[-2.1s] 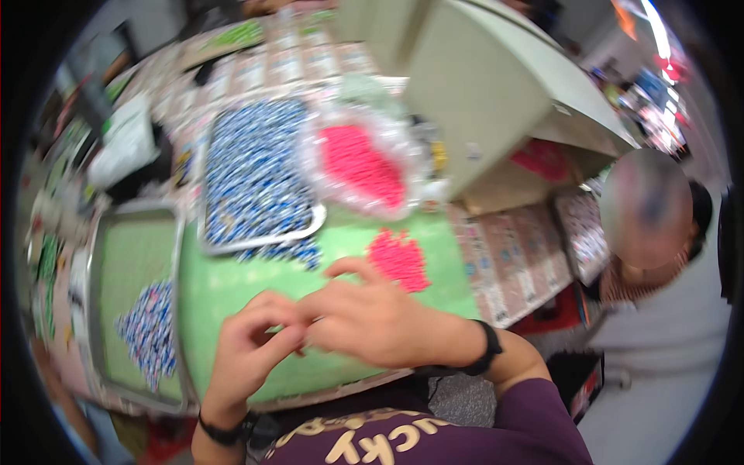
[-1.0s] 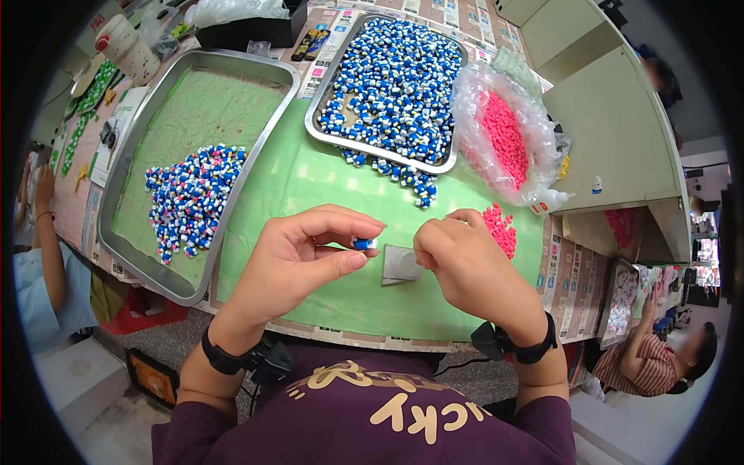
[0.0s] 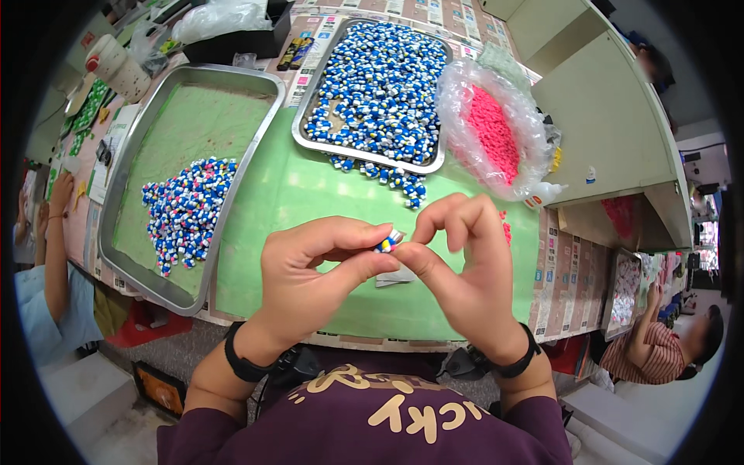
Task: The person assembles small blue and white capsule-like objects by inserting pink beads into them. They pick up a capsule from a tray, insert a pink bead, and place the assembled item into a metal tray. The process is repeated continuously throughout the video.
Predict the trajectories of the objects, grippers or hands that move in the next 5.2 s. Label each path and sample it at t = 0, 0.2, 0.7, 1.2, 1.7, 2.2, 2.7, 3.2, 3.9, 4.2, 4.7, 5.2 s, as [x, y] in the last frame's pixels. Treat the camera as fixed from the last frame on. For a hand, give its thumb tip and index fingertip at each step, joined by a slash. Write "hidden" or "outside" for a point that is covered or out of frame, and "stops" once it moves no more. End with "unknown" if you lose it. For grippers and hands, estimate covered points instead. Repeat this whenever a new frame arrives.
blue and white capsule: [389, 242] [298, 217] hidden hidden hidden hidden hidden hidden hidden hidden hidden hidden
blue and white capsule: [414, 203] [414, 203] [414, 203] hidden hidden hidden hidden hidden [373, 218] [403, 218] [404, 231] [151, 216]
small pink bead: hidden hidden hidden hidden hidden hidden hidden [421, 250] [415, 248] [414, 228] [406, 239] hidden
left hand: [384, 261]/[386, 233] [296, 229]/[294, 199] [141, 224]/[137, 212] [409, 216]/[418, 204] [415, 215]/[418, 204] [444, 236]/[448, 245] [414, 256]/[417, 238] [391, 253]/[399, 237] [368, 234]/[371, 202] [395, 240]/[393, 203] [396, 254]/[400, 227] [148, 227]/[143, 215]
right hand: [399, 248]/[442, 242] [479, 215]/[516, 213] [464, 238]/[465, 238] [458, 230]/[458, 231] [460, 227]/[471, 229] [450, 236]/[478, 247] [428, 249]/[459, 237] [436, 249]/[444, 249] [428, 251]/[449, 250] [422, 230]/[456, 239] [411, 240]/[452, 235] [481, 234]/[482, 228]

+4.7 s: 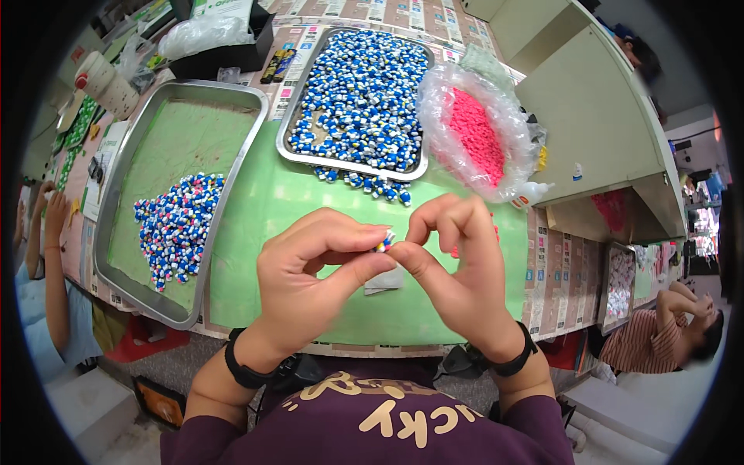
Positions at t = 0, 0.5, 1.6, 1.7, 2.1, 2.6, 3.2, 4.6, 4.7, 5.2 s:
blue and white capsule: [385, 241] [143, 233] hidden hidden hidden hidden hidden hidden hidden hidden
blue and white capsule: [331, 177] [331, 177] hidden hidden [397, 265] [376, 252] [351, 237] [382, 228] [380, 238] [164, 217]
small pink bead: hidden hidden hidden hidden hidden [402, 264] hidden [385, 235] [383, 245] hidden
left hand: [379, 263]/[381, 237] [141, 244]/[135, 232] [336, 193]/[333, 184] [329, 192]/[329, 185] [383, 257]/[399, 251] [393, 260]/[401, 259] [351, 249]/[357, 225] [372, 249]/[370, 235] [368, 252]/[365, 239] [164, 229]/[157, 218]
right hand: [393, 248]/[433, 242] [468, 237]/[469, 231] [439, 251]/[435, 250] [439, 253]/[436, 248] [406, 271]/[424, 269] [409, 271]/[422, 269] [424, 266]/[421, 265] [388, 237]/[431, 235] [394, 244]/[439, 225] [466, 238]/[467, 234]

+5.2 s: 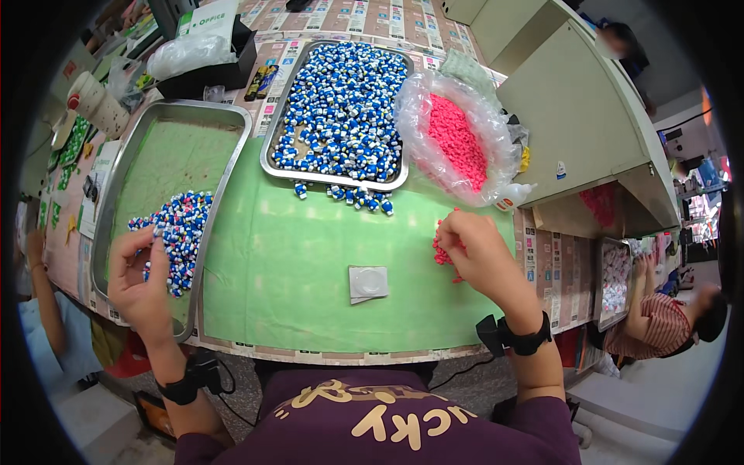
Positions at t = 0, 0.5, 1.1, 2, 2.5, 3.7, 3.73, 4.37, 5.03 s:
blue and white capsule: [301, 191] [301, 191] hidden hidden hidden [353, 226] [350, 225] [354, 232] [354, 256]
small pink bead: hidden hidden hidden [393, 263] [395, 266] [379, 237] [382, 235] [361, 240] [358, 264]
left hand: [157, 245]/[150, 235] [250, 213]/[250, 199] [295, 201]/[299, 187] [384, 262]/[399, 258] [379, 270]/[391, 260] [340, 237]/[347, 211] [338, 236]/[346, 209] [334, 239]/[343, 219] [348, 271]/[336, 251]
right hand: [451, 243]/[452, 239] [434, 245]/[431, 245] [420, 248]/[423, 245] [403, 266]/[419, 265] [404, 267]/[418, 271] [386, 238]/[434, 238] [389, 238]/[437, 237] [367, 246]/[407, 253] [369, 260]/[415, 246]

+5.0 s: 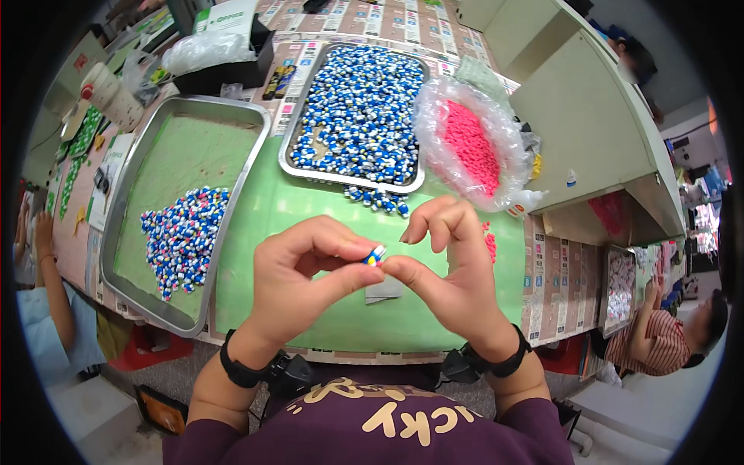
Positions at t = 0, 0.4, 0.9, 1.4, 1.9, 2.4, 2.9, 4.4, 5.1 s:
blue and white capsule: [375, 256] [173, 229] hidden hidden hidden hidden hidden hidden hidden
blue and white capsule: [352, 193] [352, 193] [352, 193] hidden hidden hidden [372, 255] [386, 251] hidden
small pink bead: hidden hidden hidden hidden [418, 250] [403, 269] [401, 263] [388, 259] hidden
left hand: [368, 270]/[358, 250] [173, 237]/[169, 229] [276, 220]/[276, 199] [384, 207]/[381, 193] [388, 238]/[396, 233] [396, 267]/[403, 266] [382, 262]/[390, 246] [382, 270]/[383, 245] [162, 229]/[157, 215]
right hand: [389, 260]/[435, 247] [483, 218]/[490, 217] [458, 220]/[460, 220] [446, 229]/[445, 230] [433, 248]/[437, 248] [409, 272]/[436, 270] [413, 268]/[427, 266] [395, 257]/[433, 251] [466, 230]/[467, 219]

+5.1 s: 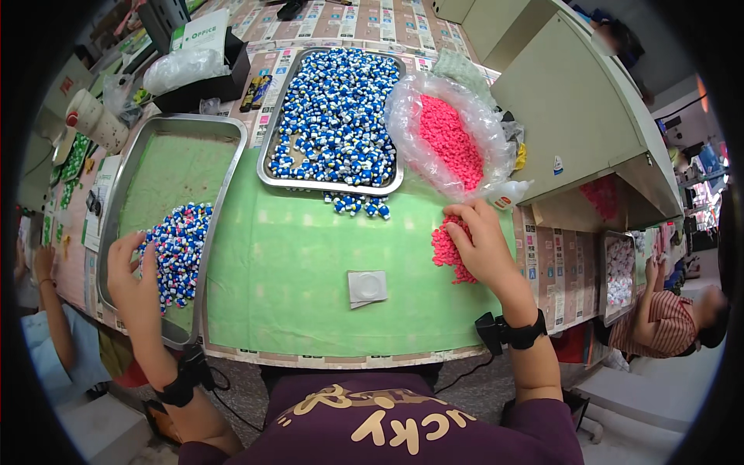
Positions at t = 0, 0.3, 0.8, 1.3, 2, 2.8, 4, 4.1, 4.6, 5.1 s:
blue and white capsule: [372, 210] [372, 210] hidden hidden [365, 304] hidden [354, 246] [356, 246] [222, 245] hidden
small pink bead: hidden hidden hidden hidden hidden [385, 271] [368, 245] [369, 246] hidden hidden
left hand: [151, 247]/[145, 235] [349, 229]/[353, 211] [371, 219]/[371, 206] [310, 246]/[320, 241] [373, 278]/[386, 282] [352, 263]/[363, 254] [362, 262]/[356, 231] [363, 264]/[359, 236] [226, 254]/[217, 247] [160, 249]/[154, 237]
right hand: [451, 226]/[452, 215] [440, 243]/[432, 241] [430, 242]/[430, 237] [417, 241]/[418, 233] [381, 294]/[404, 289] [398, 277]/[402, 275] [377, 249]/[413, 255] [377, 249]/[411, 254] [435, 240]/[450, 236] [426, 260]/[426, 261]

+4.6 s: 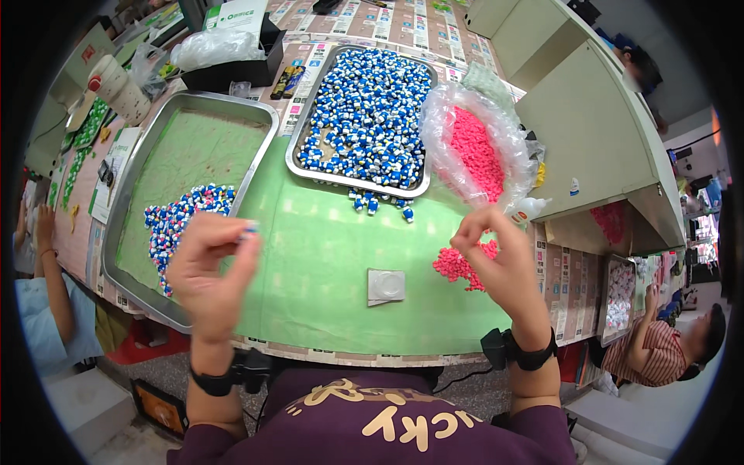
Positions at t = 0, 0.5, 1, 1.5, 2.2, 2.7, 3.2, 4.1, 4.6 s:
blue and white capsule: [408, 214] [408, 214] hidden hidden hidden [330, 236] [377, 228] [393, 256] [151, 238]
small pink bead: hidden hidden hidden hidden [416, 278] [411, 270] [407, 262] [397, 266] hidden
left hand: [248, 240]/[242, 231] [175, 228]/[170, 215] [397, 223]/[408, 217] [400, 236]/[414, 230] [409, 277]/[416, 275] [331, 245]/[338, 220] [367, 245]/[367, 220] [380, 265]/[377, 256] [152, 243]/[147, 236]
right hand: [456, 246]/[471, 244] [443, 266]/[443, 266] [435, 265]/[433, 263] [436, 267]/[449, 266] [420, 278]/[448, 287] [418, 280]/[414, 282] [414, 262]/[449, 273] [416, 258]/[464, 239] [449, 254]/[448, 254]

